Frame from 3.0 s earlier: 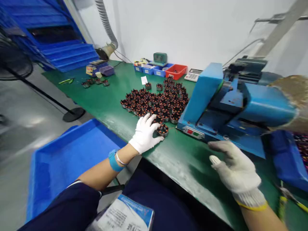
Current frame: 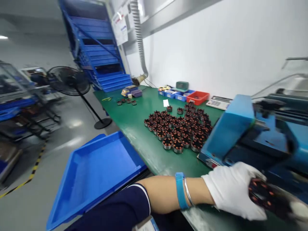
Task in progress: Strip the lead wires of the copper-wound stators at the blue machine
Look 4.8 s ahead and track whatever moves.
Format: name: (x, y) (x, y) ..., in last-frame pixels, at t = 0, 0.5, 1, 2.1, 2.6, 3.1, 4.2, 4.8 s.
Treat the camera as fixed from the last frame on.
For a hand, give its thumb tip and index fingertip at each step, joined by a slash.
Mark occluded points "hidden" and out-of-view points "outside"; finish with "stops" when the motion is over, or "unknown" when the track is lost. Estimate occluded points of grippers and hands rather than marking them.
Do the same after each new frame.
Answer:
copper-wound black stator: (264, 194) (271, 195) (278, 196) (273, 197) (262, 192) (264, 196) (297, 198) outside

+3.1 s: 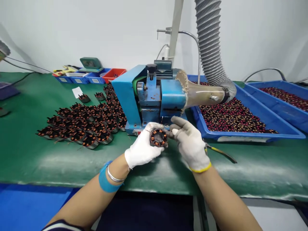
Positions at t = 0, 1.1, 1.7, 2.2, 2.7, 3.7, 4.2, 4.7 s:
copper-wound black stator: (158, 137) (166, 126) (169, 126) (166, 123) (156, 134) (155, 138) (159, 125) (166, 120)
left hand: (164, 147)/(162, 130) (169, 135)/(168, 117) (174, 134)/(174, 117) (174, 128)/(172, 114) (163, 140)/(161, 124) (161, 144)/(160, 129) (169, 132)/(159, 116) (175, 129)/(165, 114)
right hand: (175, 130)/(175, 118) (164, 126)/(165, 116) (172, 125)/(172, 116) (170, 118)/(168, 114) (168, 136)/(161, 124) (180, 121)/(177, 122) (169, 121)/(163, 116) (174, 117)/(167, 113)

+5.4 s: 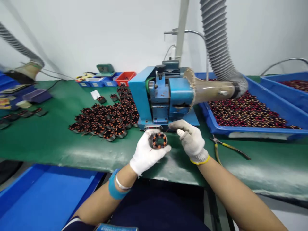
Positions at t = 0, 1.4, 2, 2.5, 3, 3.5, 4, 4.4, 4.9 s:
copper-wound black stator: (158, 141) (23, 121) (23, 121) (23, 121) (23, 121) hidden hidden hidden hidden
copper-wound black stator: (75, 128) (75, 128) (75, 128) (69, 131) (141, 135) (174, 115) (177, 118) (179, 126) (178, 114)

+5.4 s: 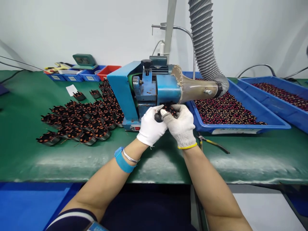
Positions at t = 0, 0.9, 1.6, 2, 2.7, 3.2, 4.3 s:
copper-wound black stator: (165, 114) (152, 126) (150, 131) (150, 130) (155, 130) (163, 116) (166, 118)
left hand: (167, 116)/(164, 105) (157, 132)/(150, 117) (156, 141)/(154, 132) (152, 135)/(152, 121) (159, 132)/(154, 118) (167, 120)/(162, 109) (168, 124)/(163, 111)
right hand: (162, 110)/(170, 107) (153, 139)/(154, 118) (159, 134)/(156, 132) (158, 129)/(156, 130) (173, 111)/(172, 115) (157, 115)/(159, 111) (158, 119)/(162, 112)

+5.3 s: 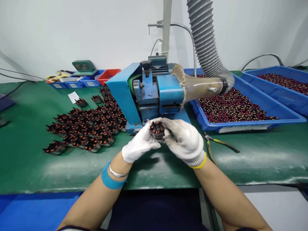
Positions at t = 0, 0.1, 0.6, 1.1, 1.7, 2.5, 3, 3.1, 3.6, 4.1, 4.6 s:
copper-wound black stator: (157, 130) (157, 131) (158, 134) (165, 124) (172, 119) (157, 125) (157, 127) (157, 127) (159, 127) (162, 125) (169, 119)
left hand: (166, 142)/(162, 120) (166, 142)/(161, 122) (166, 140)/(158, 122) (166, 128)/(160, 114) (172, 122)/(166, 110) (165, 135)/(159, 116) (161, 136)/(160, 117) (161, 137)/(160, 119) (164, 132)/(157, 116) (167, 130)/(159, 114) (174, 123)/(164, 108)
right hand: (165, 134)/(160, 119) (170, 125)/(170, 113) (172, 118)/(171, 122) (156, 127)/(161, 112) (167, 117)/(170, 110) (162, 130)/(163, 117) (163, 134)/(162, 120) (164, 134)/(161, 122) (171, 121)/(166, 122) (172, 116)/(166, 114) (172, 113)/(166, 111)

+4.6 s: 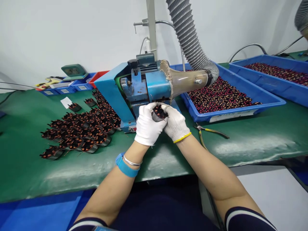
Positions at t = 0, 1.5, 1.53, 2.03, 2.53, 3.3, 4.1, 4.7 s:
copper-wound black stator: (159, 113) (125, 147) (119, 154) outside hidden hidden hidden hidden
copper-wound black stator: (51, 153) (51, 153) (51, 153) (51, 153) (52, 155) (151, 135) (147, 136) (144, 137)
left hand: (165, 117)/(154, 104) (136, 157)/(134, 138) (133, 165)/(131, 143) (29, 172)/(9, 182) (65, 155)/(54, 151) unknown
right hand: (162, 108)/(157, 106) (157, 119)/(150, 124) (156, 120)/(150, 125) (149, 129)/(147, 132) (143, 141)/(142, 138) (147, 142)/(142, 118) (150, 143)/(141, 124) (144, 148)/(140, 124)

